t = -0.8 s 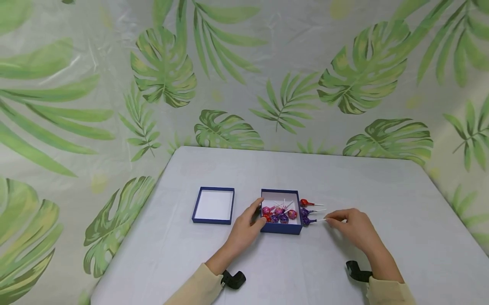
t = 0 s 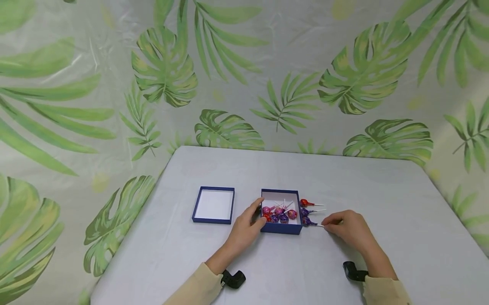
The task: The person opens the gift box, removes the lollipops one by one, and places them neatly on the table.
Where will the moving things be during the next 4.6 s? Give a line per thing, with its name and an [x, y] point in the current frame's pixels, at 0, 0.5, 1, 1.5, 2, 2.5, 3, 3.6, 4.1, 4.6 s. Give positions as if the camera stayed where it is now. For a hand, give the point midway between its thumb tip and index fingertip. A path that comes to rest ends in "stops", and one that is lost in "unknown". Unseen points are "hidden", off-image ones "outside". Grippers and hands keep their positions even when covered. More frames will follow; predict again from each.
right hand: [326, 226] [329, 213] [323, 212] [324, 215] [325, 213] [316, 202] [298, 201] [289, 209] stops

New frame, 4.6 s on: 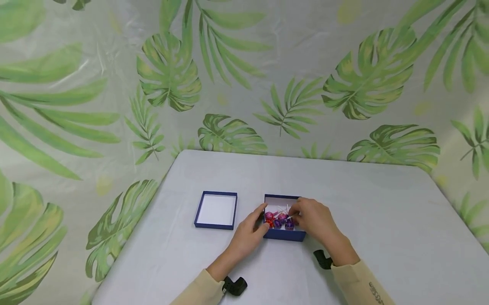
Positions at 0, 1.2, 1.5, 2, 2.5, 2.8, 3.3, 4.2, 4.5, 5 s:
purple lollipop: [279, 222] [282, 217] [286, 213] [296, 212] [308, 216] [311, 220] [315, 231] [311, 239] stops
right hand: [294, 216] [298, 211] [303, 210] [313, 210] [326, 215] [330, 220] [332, 230] [329, 241] stops

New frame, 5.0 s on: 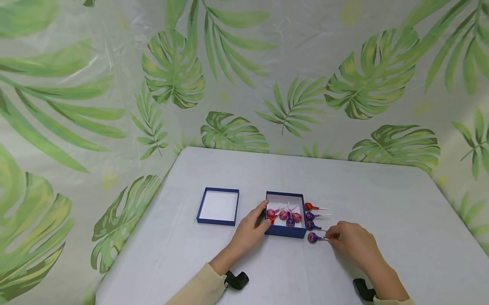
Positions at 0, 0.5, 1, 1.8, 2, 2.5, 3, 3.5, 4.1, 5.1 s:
pink lollipop: [297, 218] [297, 218] [297, 218] [297, 218] [297, 218] hidden hidden hidden [290, 213] [296, 206]
right hand: [330, 240] [331, 240] [332, 239] [308, 205] [300, 203] [283, 203] [279, 204] [279, 204] [291, 201] [304, 197]

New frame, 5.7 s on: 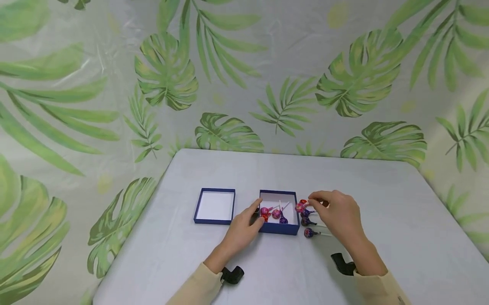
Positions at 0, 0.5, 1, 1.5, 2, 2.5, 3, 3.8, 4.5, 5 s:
pink lollipop: [301, 207] [306, 216] [308, 224] [311, 233] [311, 247] stops
right hand: [311, 200] [316, 209] [321, 217] [324, 225] [321, 234] [324, 238] [325, 244] [325, 246] [327, 243] [316, 223]

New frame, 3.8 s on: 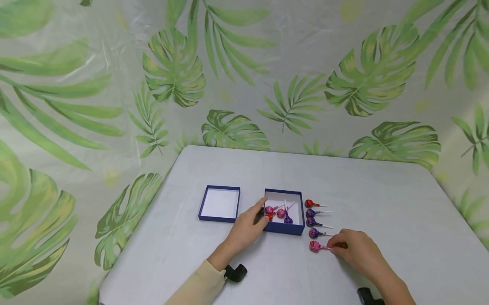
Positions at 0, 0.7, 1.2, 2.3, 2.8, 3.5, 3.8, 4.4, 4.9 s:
right hand: [331, 248] [333, 245] [322, 224] [296, 203] [290, 202] [288, 205] [289, 207] [296, 212] [298, 213]

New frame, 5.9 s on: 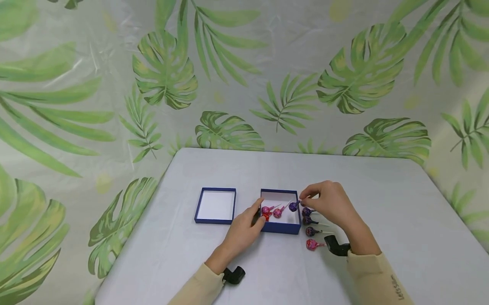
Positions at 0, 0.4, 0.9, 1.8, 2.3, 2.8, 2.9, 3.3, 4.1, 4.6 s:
purple lollipop: [294, 206] [302, 201] [314, 201] [317, 205] [317, 206] stops
right hand: [305, 200] [314, 196] [326, 195] [328, 198] [330, 201] [331, 206] [331, 207] [332, 208] [335, 204] [331, 196]

